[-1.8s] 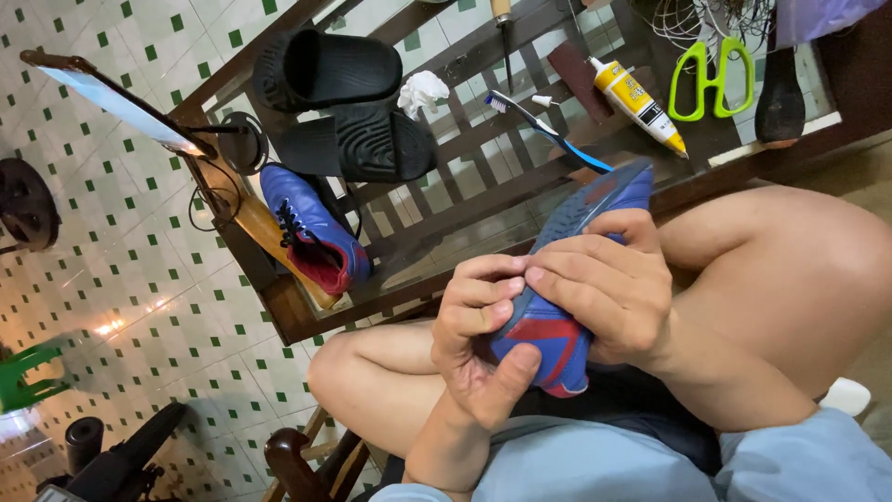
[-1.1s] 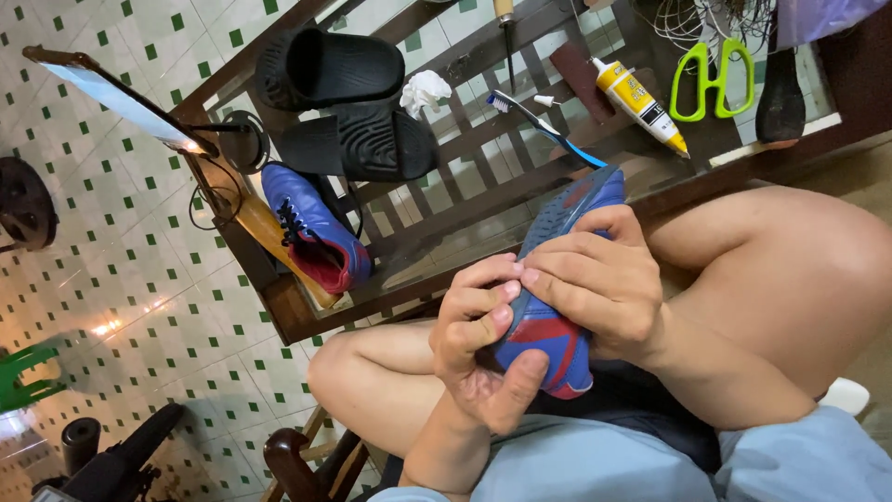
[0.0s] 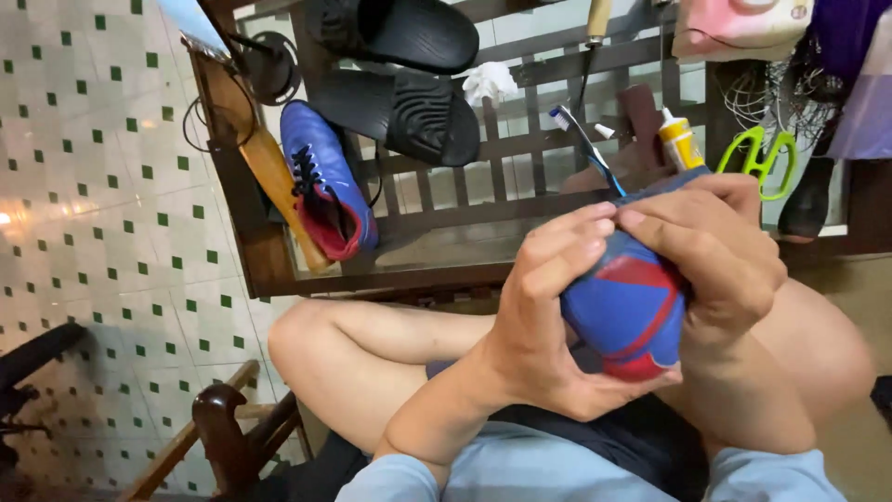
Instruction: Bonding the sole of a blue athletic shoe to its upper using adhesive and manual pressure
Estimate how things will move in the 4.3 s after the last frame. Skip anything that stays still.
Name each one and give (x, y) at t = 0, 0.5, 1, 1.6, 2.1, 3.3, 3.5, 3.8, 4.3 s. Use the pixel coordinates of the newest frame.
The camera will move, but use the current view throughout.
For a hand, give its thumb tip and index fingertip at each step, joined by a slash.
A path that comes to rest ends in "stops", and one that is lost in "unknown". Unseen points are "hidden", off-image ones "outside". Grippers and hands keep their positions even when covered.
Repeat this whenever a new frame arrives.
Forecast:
blue athletic shoe with red heel: (641, 272) (613, 287) (634, 275) (644, 259) (685, 218) (589, 309) (564, 275) (533, 259) (540, 250)
left hand: (672, 354)/(594, 242) (638, 348)/(580, 252) (634, 358)/(588, 283) (628, 337)/(598, 247) (614, 399)/(645, 287) (566, 375)/(570, 241) (541, 294)/(499, 199) (488, 235)/(440, 193) (530, 245)/(465, 197)
right hand: (630, 253)/(617, 228) (608, 268)/(600, 239) (610, 272)/(612, 249) (617, 248)/(622, 223) (649, 256)/(644, 249) (618, 278)/(575, 224) (629, 198)/(616, 186) (717, 154)/(731, 138) (570, 302)/(550, 240)

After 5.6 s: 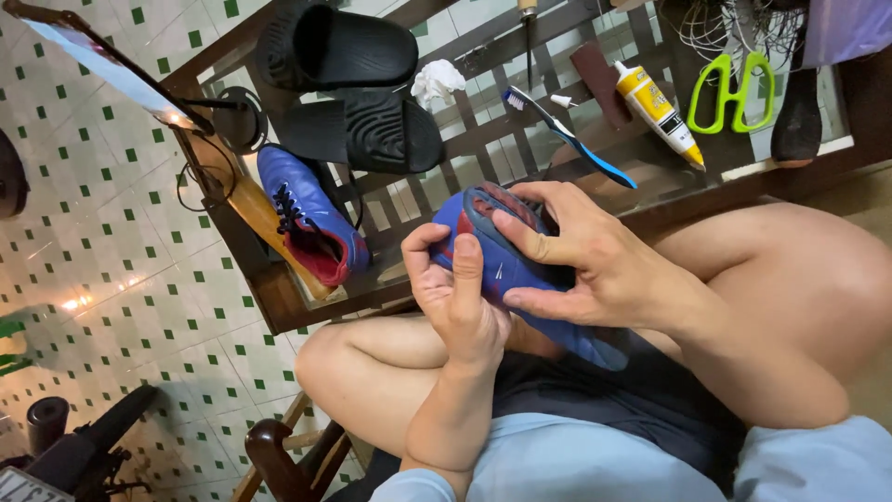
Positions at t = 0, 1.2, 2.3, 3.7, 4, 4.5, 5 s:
blue athletic shoe with red heel: (516, 268) (560, 266) (499, 192) (503, 174) (497, 166) (469, 180) (477, 187)
left hand: (469, 247)/(445, 234) (564, 326)/(518, 205) (517, 292)/(522, 265) (572, 276)/(552, 243) (558, 283)/(544, 255) (512, 284)/(502, 244) (522, 302)/(501, 233)
right hand: (516, 306)/(488, 228) (566, 304)/(525, 239) (565, 265)/(531, 179) (598, 242)/(537, 158) (580, 264)/(540, 154) (552, 269)/(516, 200) (562, 283)/(524, 234)

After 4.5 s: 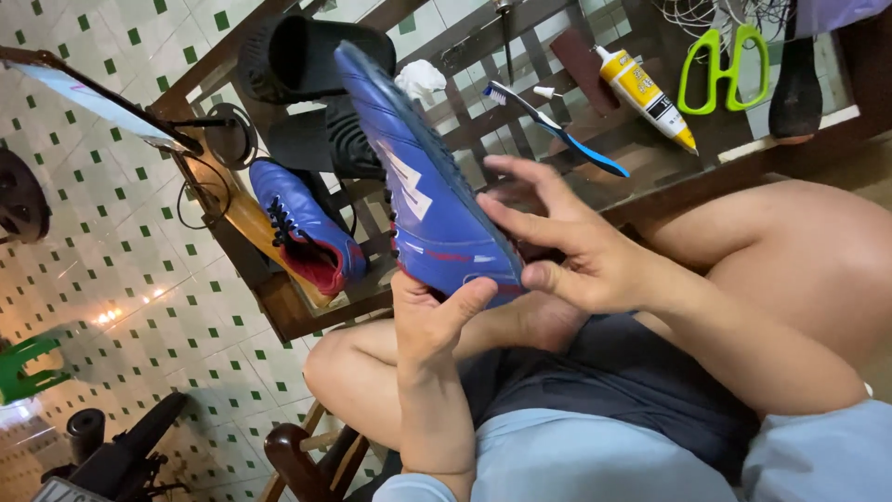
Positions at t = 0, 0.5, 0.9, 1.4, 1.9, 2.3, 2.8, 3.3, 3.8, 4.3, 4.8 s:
blue athletic shoe with red heel: (429, 192) (439, 198) (459, 213) (471, 212) (509, 218) (506, 212) (503, 202) (499, 199) stops
left hand: (485, 292)/(472, 252) (497, 309)/(470, 241) (511, 329)/(479, 243) (523, 351)/(523, 311) (502, 393)/(533, 296) (492, 368)/(498, 246) (509, 290)/(504, 226) (503, 273)/(497, 224) (504, 279)/(495, 234) stops
right hand: (517, 277)/(476, 210) (530, 289)/(485, 244) (519, 275)/(513, 258) (521, 245)/(504, 158) (544, 276)/(510, 162) (520, 246)/(502, 156) (522, 248)/(511, 154) (504, 246)/(502, 146) (507, 244)/(490, 170) (506, 241)/(487, 171) (510, 239)/(487, 177)

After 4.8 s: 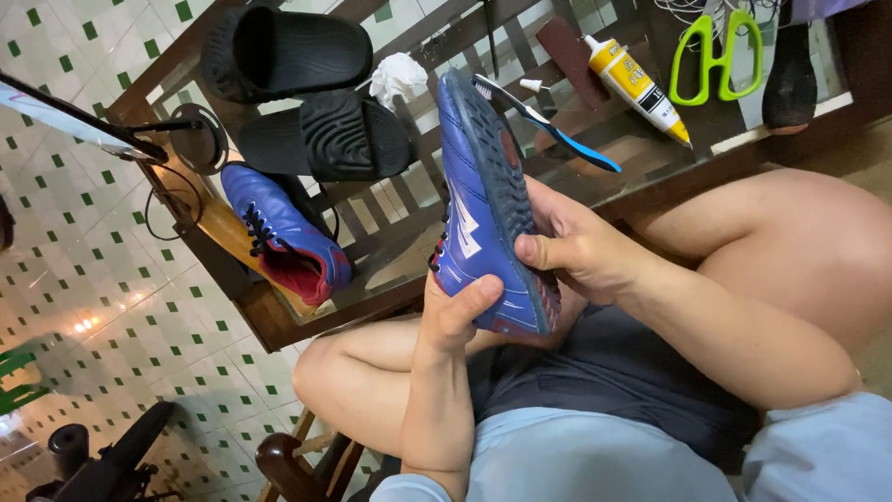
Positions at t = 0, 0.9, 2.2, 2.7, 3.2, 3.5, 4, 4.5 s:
blue athletic shoe with red heel: (488, 209) (491, 213) (479, 222) (481, 225) (473, 235) (461, 237) (460, 237) (474, 229)
left hand: (498, 286)/(483, 234) (517, 295)/(498, 233) (537, 234)/(494, 215) (552, 237)/(514, 227) (542, 243)/(519, 237) (520, 252)/(495, 248) (521, 279)/(498, 272) (519, 282)/(510, 286)
right hand: (505, 247)/(477, 179) (519, 255)/(482, 184) (504, 268)/(482, 195) (543, 217)/(528, 161) (483, 275)/(461, 175) (478, 288)/(456, 164) (529, 313)/(516, 257) (540, 328)/(523, 285)

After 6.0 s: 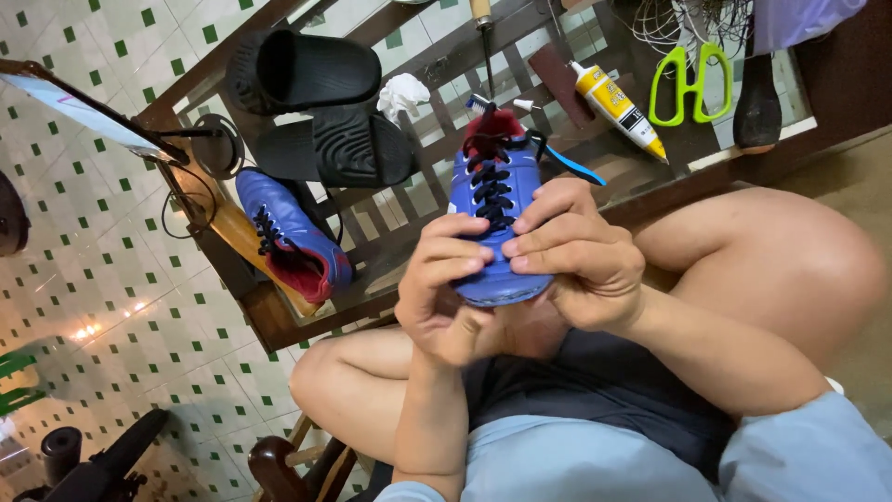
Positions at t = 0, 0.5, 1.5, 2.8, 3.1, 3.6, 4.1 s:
blue athletic shoe with red heel: (498, 212) (495, 207) (512, 201) (496, 214) (498, 217) (501, 212) (494, 220)
left hand: (491, 323)/(486, 265) (526, 320)/(506, 288) (533, 321)/(515, 291) (543, 310)/(516, 277) (540, 311)/(519, 282) (534, 276)/(513, 241) (540, 299)/(520, 260)
right hand: (526, 309)/(512, 269) (514, 325)/(500, 279) (529, 319)/(508, 282) (546, 312)/(521, 273) (544, 316)/(513, 271) (559, 295)/(533, 264) (576, 285)/(542, 261)

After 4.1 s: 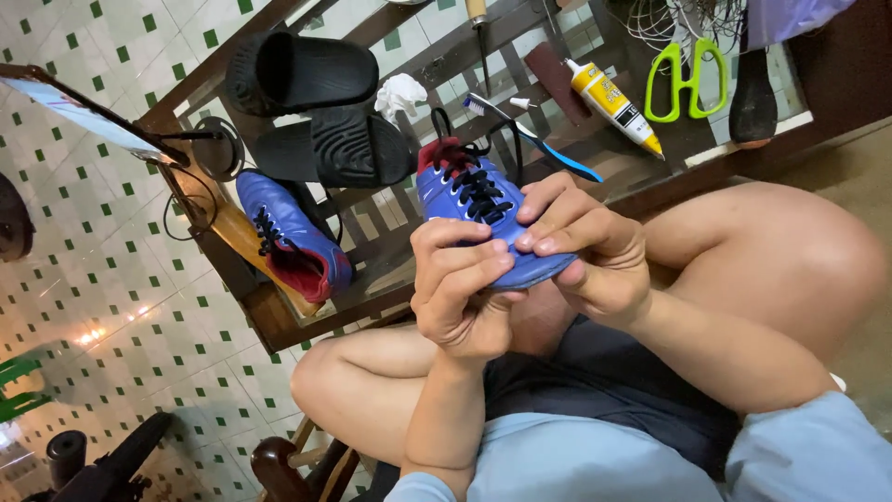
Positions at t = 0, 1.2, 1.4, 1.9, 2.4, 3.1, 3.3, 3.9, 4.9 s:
blue athletic shoe with red heel: (488, 216) (491, 214) (487, 214) (497, 200) (516, 214) (520, 201) (516, 204) (521, 216) (507, 225)
left hand: (534, 294)/(514, 256) (535, 297)/(516, 252) (513, 304)/(499, 258) (524, 311)/(519, 273) (528, 291)/(517, 254) (531, 328)/(515, 273) (528, 320)/(514, 282) (540, 331)/(504, 250) (537, 299)/(514, 244)
right hand: (571, 280)/(537, 257) (529, 302)/(519, 266) (525, 302)/(506, 255) (539, 308)/(525, 271) (525, 299)/(515, 254) (513, 313)/(518, 277) (512, 313)/(510, 270) (545, 299)/(527, 260) (567, 286)/(544, 250)

